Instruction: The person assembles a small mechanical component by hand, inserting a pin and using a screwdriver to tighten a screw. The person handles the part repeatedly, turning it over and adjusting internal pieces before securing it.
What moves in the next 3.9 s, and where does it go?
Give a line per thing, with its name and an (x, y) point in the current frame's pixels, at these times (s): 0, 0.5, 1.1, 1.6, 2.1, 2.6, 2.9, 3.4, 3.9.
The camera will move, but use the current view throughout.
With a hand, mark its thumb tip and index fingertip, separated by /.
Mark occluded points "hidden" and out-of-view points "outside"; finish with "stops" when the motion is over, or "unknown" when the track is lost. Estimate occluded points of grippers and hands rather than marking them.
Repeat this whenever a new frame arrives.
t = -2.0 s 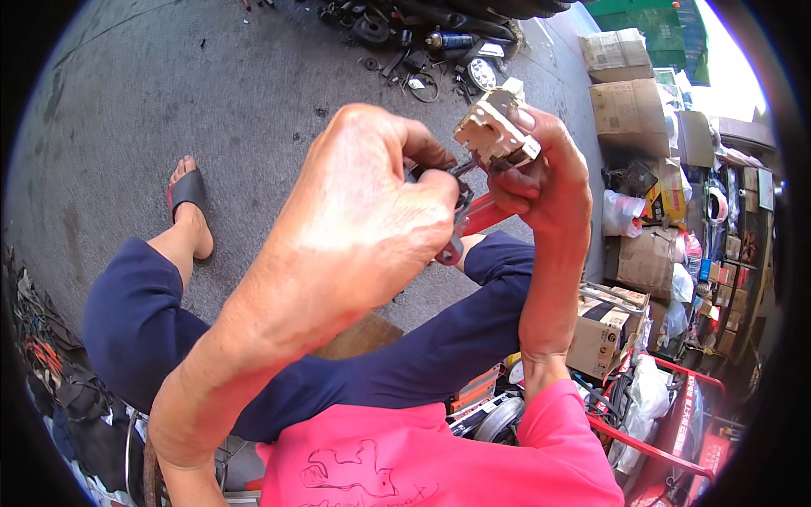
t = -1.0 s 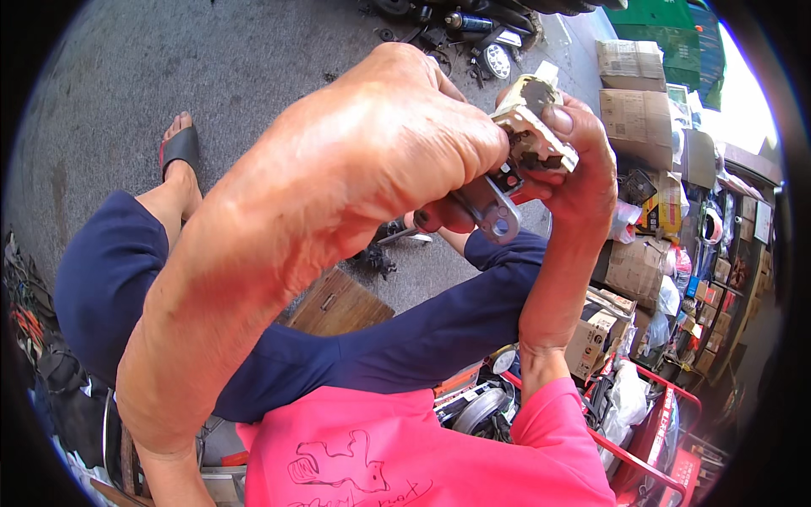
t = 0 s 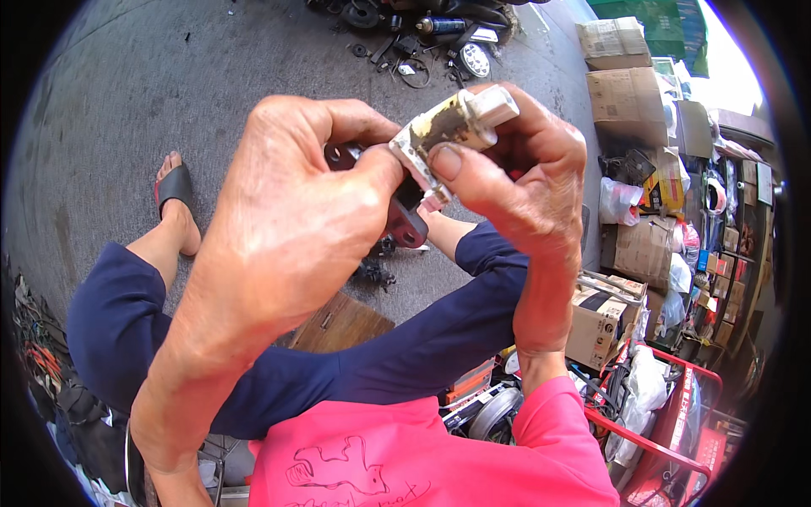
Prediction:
gray metal ignition lock housing: (399, 209) (374, 160) (395, 131) (416, 131) (432, 137) (444, 156) (400, 102) (414, 139) (430, 179)
white plastic switch connector: (450, 133) (457, 145) (489, 169) (517, 222) (532, 233) (596, 259) (586, 245) (573, 239) (584, 232)
red-handled screwdriver: (507, 192) (524, 187) (500, 170) (475, 153) (469, 163) (461, 174) (438, 152) (450, 147) (441, 159)
left hand: (415, 152)/(423, 159) (405, 157)/(413, 135) (385, 175)/(382, 68) (409, 188)/(395, 96) (432, 201)/(416, 92) (466, 215)/(499, 148) (642, 335)/(524, 19) (380, 201)/(418, 113) (427, 189)/(441, 138)
right hand: (436, 158)/(448, 131) (436, 170)/(462, 119) (444, 185)/(488, 115) (442, 220)/(510, 159) (453, 250)/(521, 175) (587, 275)/(598, 218) (531, 272)/(567, 192) (571, 248)/(568, 204) (574, 249)/(603, 218)

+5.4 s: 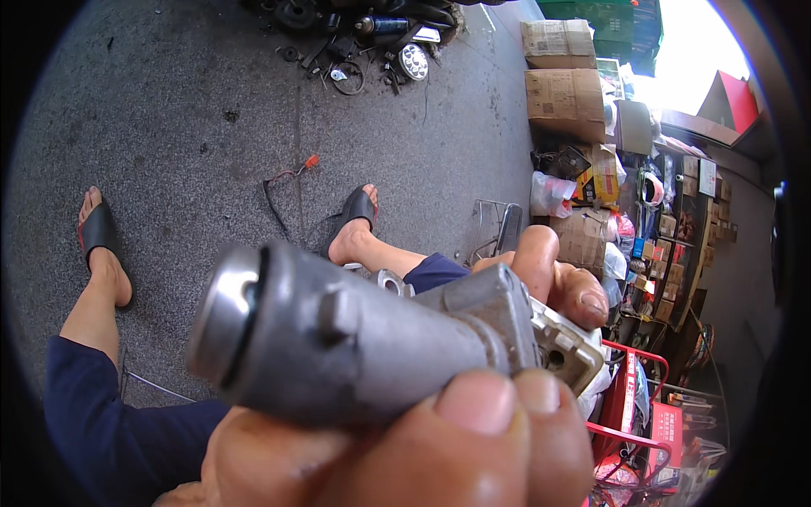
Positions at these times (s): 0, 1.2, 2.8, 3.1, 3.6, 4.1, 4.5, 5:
gray metal ignition lock housing: (399, 345) (399, 310) (412, 294) (415, 286) (420, 301) (396, 274) (405, 264) (252, 228)
white plastic switch connector: (568, 355) (562, 339) (502, 322) (530, 314) (539, 318) (550, 302) (520, 242) (242, 235)
red-handled screwdriver: hidden hidden hidden hidden hidden (466, 300) (458, 304) (246, 343)
left hand: (523, 347)/(545, 351) (501, 337)/(531, 330) (404, 301)/(427, 270) (448, 302)/(485, 276) (459, 303)/(499, 275) (452, 305)/(497, 270) (398, 301)/(428, 247) (203, 197)/(186, 111)
right hand: (491, 377)/(519, 360) (558, 343)/(579, 325) (446, 389)/(490, 253) (458, 376)/(523, 253) (459, 366)/(504, 265) (567, 343)/(525, 228) (555, 238)/(487, 190) (250, 227)/(255, 230)

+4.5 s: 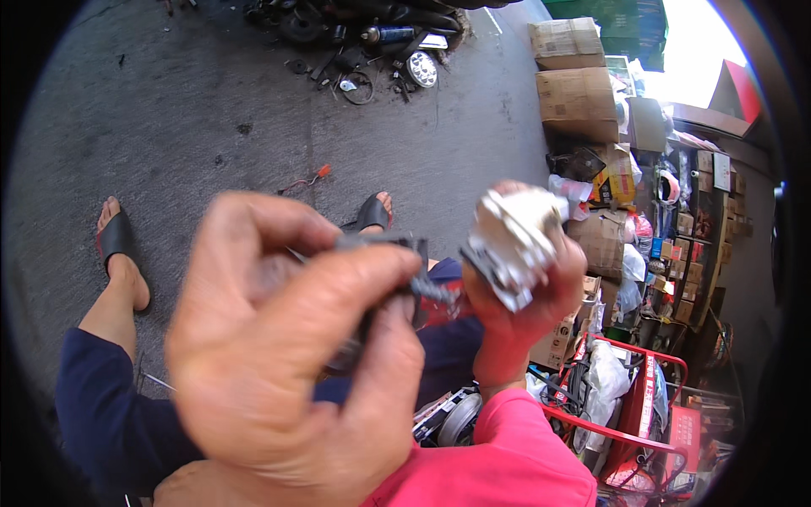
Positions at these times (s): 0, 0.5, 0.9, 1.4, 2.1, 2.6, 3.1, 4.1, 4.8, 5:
gray metal ignition lock housing: (380, 260) (233, 227) (302, 277) (321, 264) (316, 247) (327, 252) (327, 273) (329, 313) (328, 328) (320, 323)
white plastic switch connector: (517, 238) (257, 241) (443, 122) (454, 267) (457, 279) (441, 293) (449, 300) (495, 277) (478, 265) (468, 260)
red-handled screwdriver: (444, 302) (250, 341) stops
small metal coil spring: hidden (214, 107) (305, 190) (356, 234) (356, 247) (351, 254) (361, 270) hidden hidden hidden
left hand: (377, 298)/(400, 242) (184, 199)/(173, 128) (280, 247)/(275, 198) (317, 258)/(330, 219) (308, 267)/(321, 172) (358, 296)/(346, 197) (332, 304)/(348, 228) (367, 326)/(389, 268) (366, 319)/(386, 277) (358, 312)/(376, 271)
right hand: (552, 232)/(482, 186) (263, 233)/(270, 237) (483, 126)/(436, 79) (362, 262)/(373, 220) (357, 268)/(376, 230) (356, 278)/(375, 245) (353, 279)/(382, 251) (421, 284)/(408, 232) (398, 277)/(392, 241) (396, 276)/(387, 240)

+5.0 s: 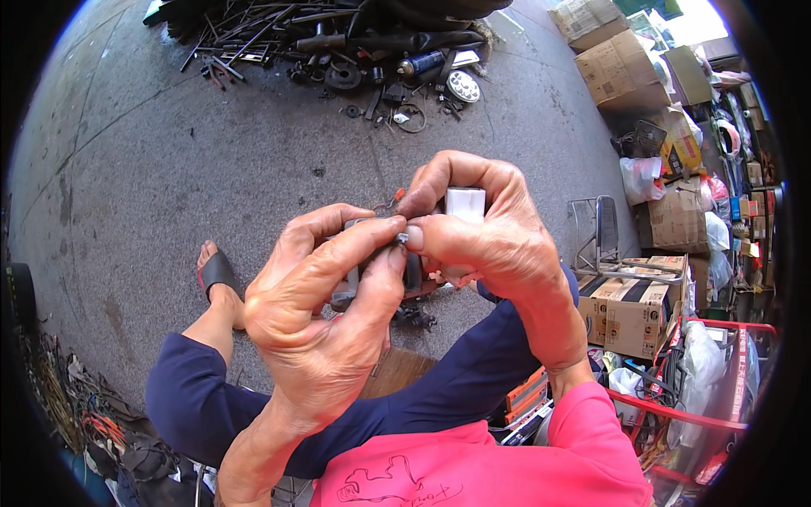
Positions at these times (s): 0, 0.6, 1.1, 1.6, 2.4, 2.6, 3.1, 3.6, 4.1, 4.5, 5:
gray metal ignition lock housing: (361, 266) (367, 268) (427, 228) (389, 210) (320, 209) (403, 215) (419, 211) (417, 203) (427, 204) (414, 204) (409, 212)
white plastic switch connector: (463, 213) (501, 178) (487, 178) (487, 174) (505, 155) (502, 146) (505, 139) (506, 144) (484, 175) (472, 183) (472, 190)
left hand: (391, 261)/(391, 225) (395, 243)/(400, 214) (431, 226)/(434, 203) (437, 226)/(414, 184) (469, 216)/(408, 150) (461, 218)/(394, 153) (470, 220)/(377, 143) (469, 205)/(371, 145) (480, 251)/(397, 158) (465, 259)/(385, 159) (433, 261)/(396, 162)
right hand: (405, 227)/(405, 211) (544, 127)/(477, 99) (554, 150)/(507, 128) (551, 144)/(505, 128) (577, 145)/(514, 97) (572, 143)/(511, 105) (568, 75)/(479, 66) (580, 61)/(459, 80) (487, 196)/(483, 118) (412, 237)/(470, 128) (418, 248)/(445, 156)

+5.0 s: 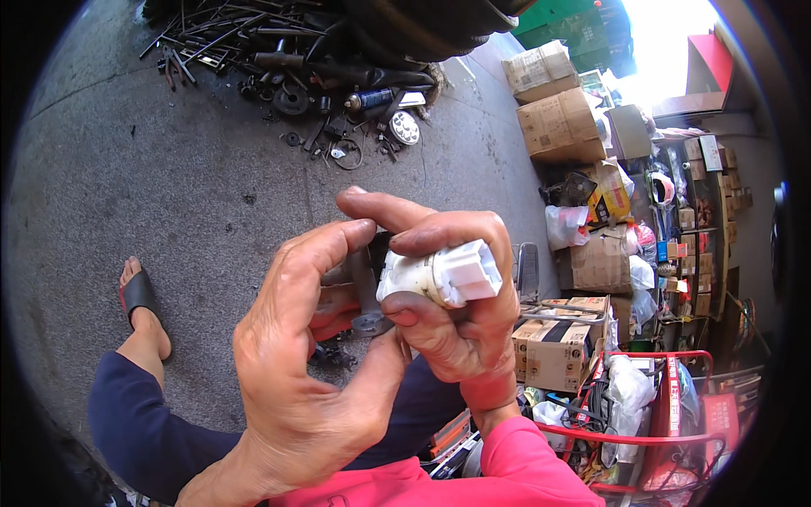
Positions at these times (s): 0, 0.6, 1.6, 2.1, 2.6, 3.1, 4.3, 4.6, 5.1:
gray metal ignition lock housing: (364, 281) (361, 294) (351, 319) (352, 294) (337, 301) (337, 297) (314, 305) (312, 301) (318, 289)
white plastic switch connector: (437, 275) (428, 266) (395, 275) (398, 267) (397, 298) (426, 284) (384, 343) (401, 330) (460, 238)
left hand: (383, 329)/(356, 229) (392, 327)/(381, 236) (353, 326)/(347, 248) (388, 324)/(359, 239) (373, 332)/(336, 209) (381, 309)/(360, 238) (320, 317)/(339, 251) (316, 308)/(346, 263) (302, 280)/(314, 256)
right hand: (382, 330)/(411, 234) (390, 304)/(396, 224) (398, 313)/(386, 246) (388, 300)/(400, 232) (394, 318)/(391, 258) (464, 291)/(414, 228) (354, 313)/(364, 296) (356, 312)/(366, 291) (405, 236)/(413, 218)

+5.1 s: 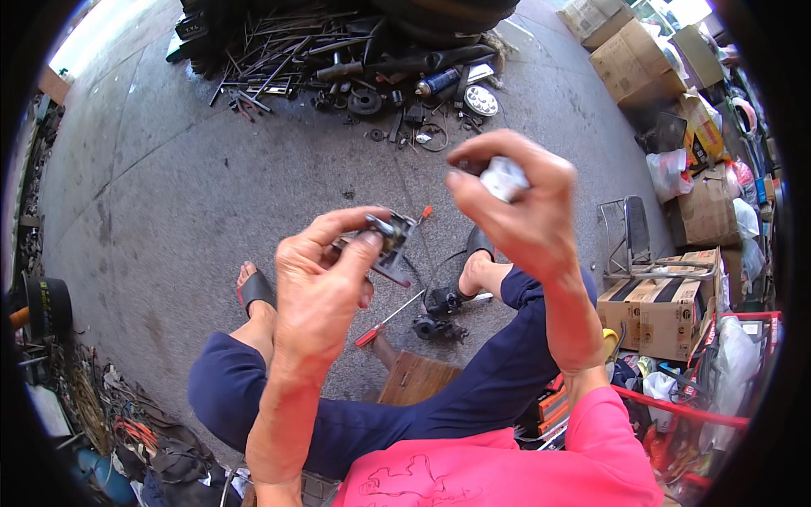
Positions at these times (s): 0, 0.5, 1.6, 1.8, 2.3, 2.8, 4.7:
gray metal ignition lock housing: (384, 243) (334, 254) (390, 241) (390, 253) stops
white plastic switch connector: (503, 179) (395, 275) (424, 225) (420, 249) (441, 249) (435, 254) (443, 233)
left hand: (367, 237)/(377, 217) (314, 253)/(312, 212) (416, 269)/(404, 217) (421, 279)/(408, 235) (420, 266)/(398, 224) (411, 276)/(388, 225) (356, 222)/(388, 217)
right hand: (450, 186)/(455, 169) (393, 278)/(395, 269) (408, 228)/(410, 213) (409, 250)/(414, 239) (415, 242)/(416, 231) (408, 250)/(411, 237) (407, 240)/(401, 226)

